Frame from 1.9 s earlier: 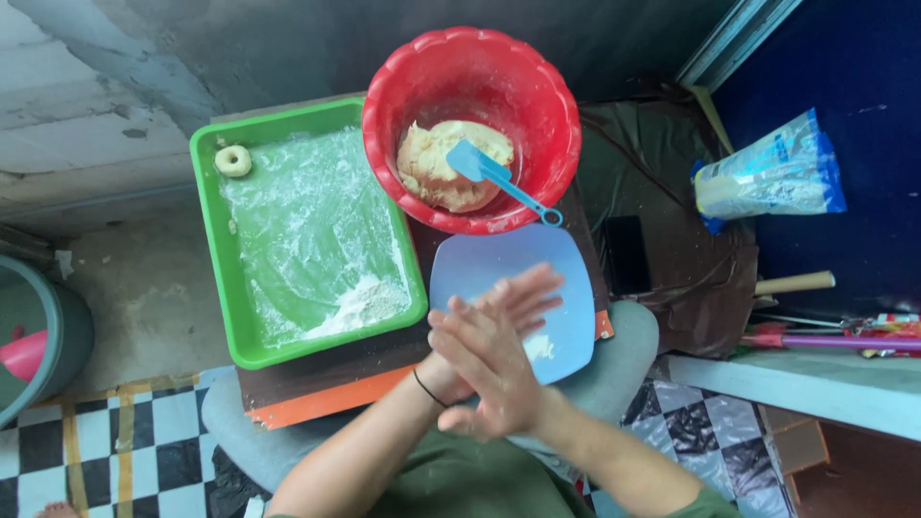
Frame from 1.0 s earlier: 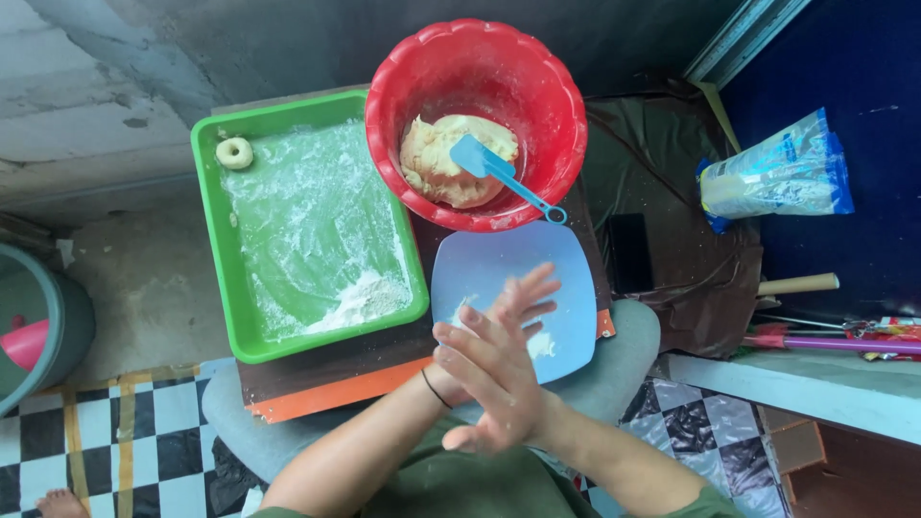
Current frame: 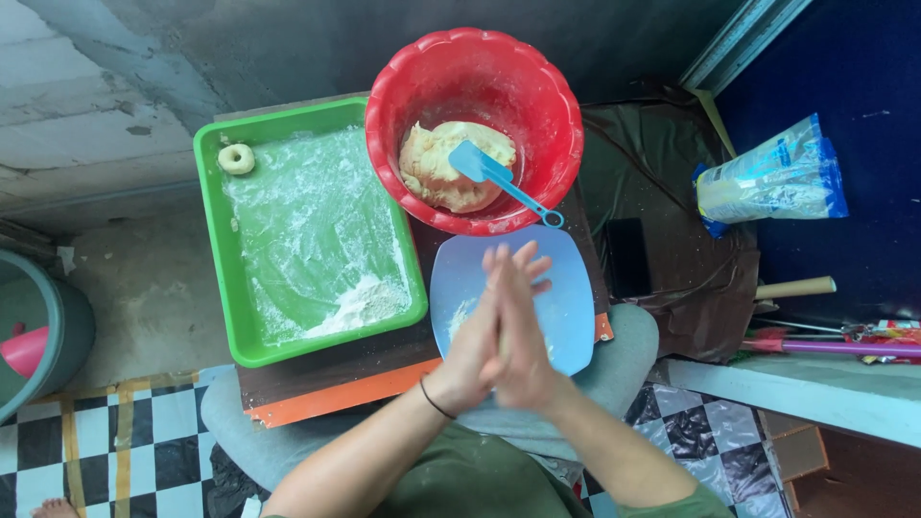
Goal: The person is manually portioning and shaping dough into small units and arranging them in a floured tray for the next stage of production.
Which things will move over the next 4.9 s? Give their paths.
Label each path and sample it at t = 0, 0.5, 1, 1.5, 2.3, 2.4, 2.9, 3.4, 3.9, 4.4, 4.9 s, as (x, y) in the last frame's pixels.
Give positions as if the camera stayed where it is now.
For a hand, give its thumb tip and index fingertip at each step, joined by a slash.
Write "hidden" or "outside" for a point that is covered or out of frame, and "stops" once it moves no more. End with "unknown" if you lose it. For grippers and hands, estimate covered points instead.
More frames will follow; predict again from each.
small dough ball: hidden (511, 343) (525, 338) (503, 344) (531, 327) (514, 328) (533, 331) (514, 318) (528, 330) (527, 318) (513, 310)
left hand: (491, 273)/(533, 255) (510, 269)/(528, 243) (514, 288)/(537, 268) (503, 267)/(525, 227) (522, 281)/(532, 227) (513, 268)/(519, 224) (506, 244)/(516, 195) (505, 248)/(505, 198) (512, 260)/(507, 208) (511, 250)/(503, 202) (510, 242)/(516, 196)
right hand: (515, 389)/(518, 257) (538, 395)/(544, 253) (526, 356)/(539, 246) (525, 415)/(536, 282) (555, 383)/(567, 256) (549, 377)/(559, 256) (561, 349)/(557, 240) (553, 360)/(549, 246) (576, 348)/(563, 234) (559, 336)/(551, 236) (535, 367)/(557, 241)

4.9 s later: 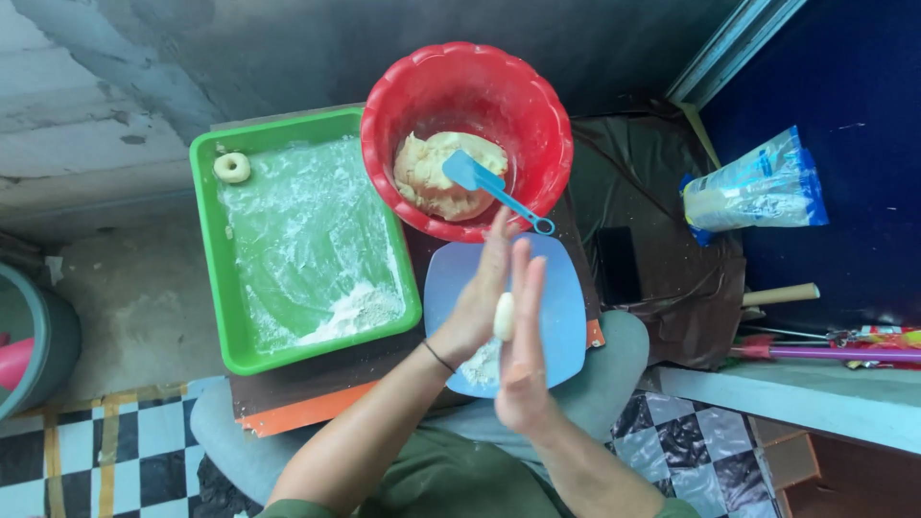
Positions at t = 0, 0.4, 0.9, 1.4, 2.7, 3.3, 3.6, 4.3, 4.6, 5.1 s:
left hand: (501, 250)/(506, 206) (492, 244)/(512, 207) (500, 259)/(530, 228) (512, 279)/(545, 254) (506, 329)/(500, 317) (498, 323)/(497, 310) (505, 321)/(499, 303) (500, 328)/(496, 296) (496, 327)/(495, 299) (495, 323)/(499, 291)
right hand: (525, 370)/(546, 249) (506, 355)/(529, 249) (493, 371)/(512, 267) (513, 310)/(539, 229) (499, 343)/(509, 316) (515, 315)/(511, 306) (519, 316)/(510, 300) (507, 330)/(507, 311) (502, 330)/(505, 300) (512, 315)/(512, 298)

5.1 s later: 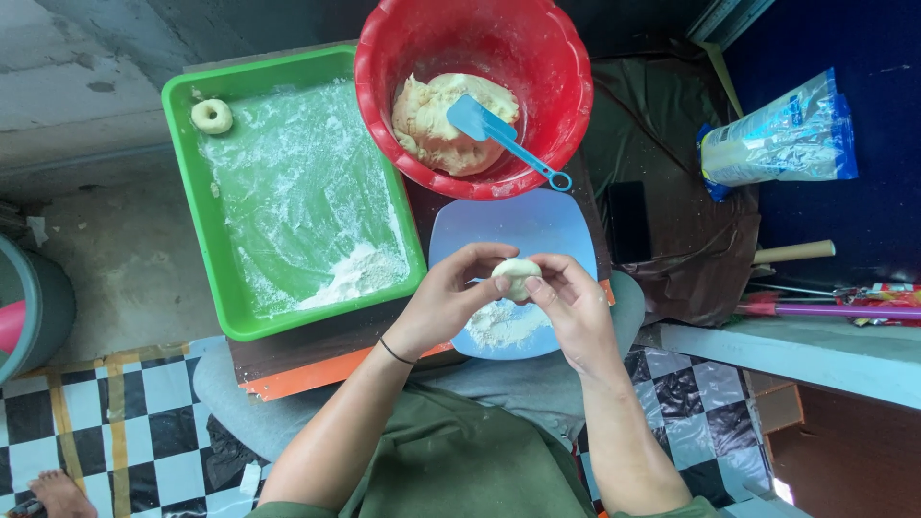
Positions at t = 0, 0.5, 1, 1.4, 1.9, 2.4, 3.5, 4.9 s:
left hand: (510, 287)/(513, 252) (518, 285)/(514, 258) (514, 283)/(509, 281) (518, 292)/(513, 294) (517, 291)/(506, 278) (521, 298)/(515, 256) (487, 242)/(533, 186) (445, 304)/(433, 295)
right hand: (527, 278)/(526, 259) (526, 282)/(526, 255) (517, 291)/(525, 269) (523, 291)/(522, 279) (529, 291)/(525, 268) (531, 287)/(531, 260) (449, 385)/(464, 254) (511, 282)/(522, 243)

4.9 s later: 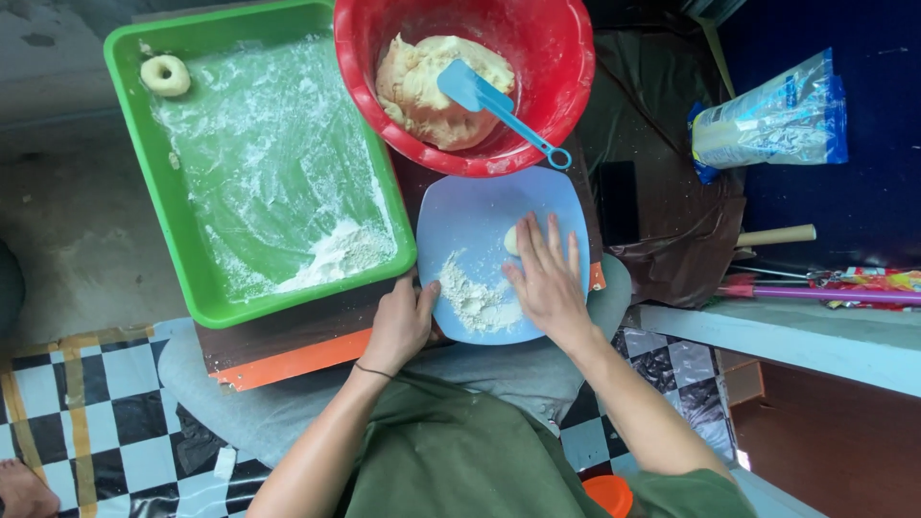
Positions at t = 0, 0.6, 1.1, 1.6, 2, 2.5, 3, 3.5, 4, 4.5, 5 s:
small dough ball: (515, 240) (527, 235) (529, 235) (523, 235) (519, 235) (514, 236) (523, 233) (532, 230) (542, 227) (512, 237) hidden
right hand: (504, 262)/(516, 221) (521, 251)/(526, 227) (543, 244)/(556, 202) (482, 271)/(501, 224) (487, 267)/(504, 225) (517, 244)/(509, 225) (492, 231)/(515, 193) (488, 243)/(498, 203) (544, 235)/(539, 220) (510, 259)/(506, 227) (524, 234)/(533, 230)

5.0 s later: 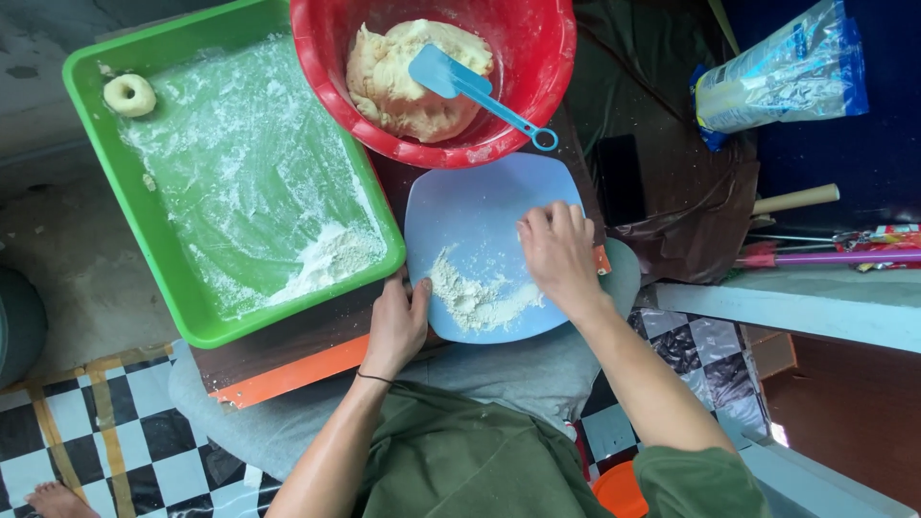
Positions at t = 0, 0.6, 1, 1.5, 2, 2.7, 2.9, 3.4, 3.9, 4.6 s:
small dough ball: hidden hidden hidden (514, 225) (498, 220) (516, 225) (524, 215) (508, 228) (517, 228) (533, 212)
right hand: (518, 225)/(528, 220) (506, 211)/(524, 165) (521, 263)/(504, 236) (513, 230)/(511, 204) (489, 230)/(502, 197) (510, 254)/(520, 218) (506, 241)/(523, 206) (511, 241)/(505, 214) (528, 258)/(519, 212) (527, 228)/(521, 195)

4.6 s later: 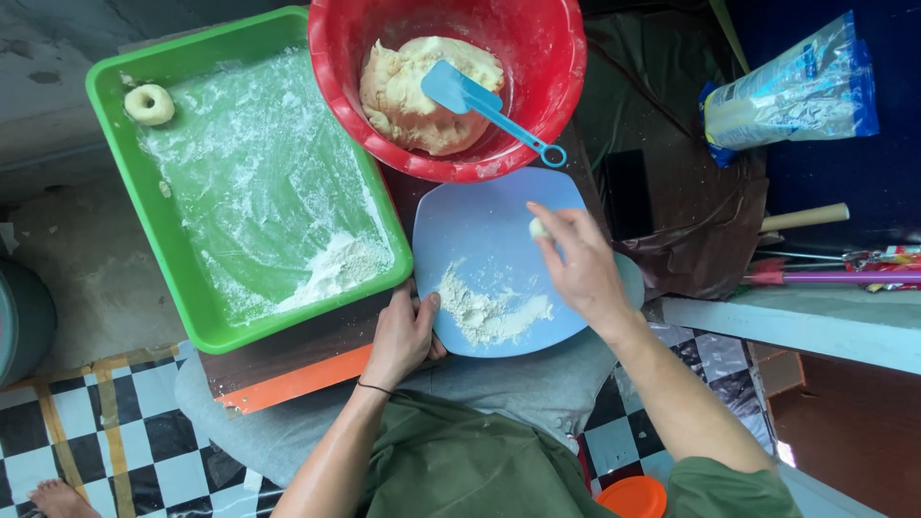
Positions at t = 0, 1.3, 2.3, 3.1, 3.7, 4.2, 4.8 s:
right hand: (534, 243)/(529, 210) (510, 252)/(511, 220) (496, 199)/(507, 165) (483, 246)/(487, 207) (472, 232)/(479, 195) (502, 198)/(518, 163) (524, 196)/(537, 160)

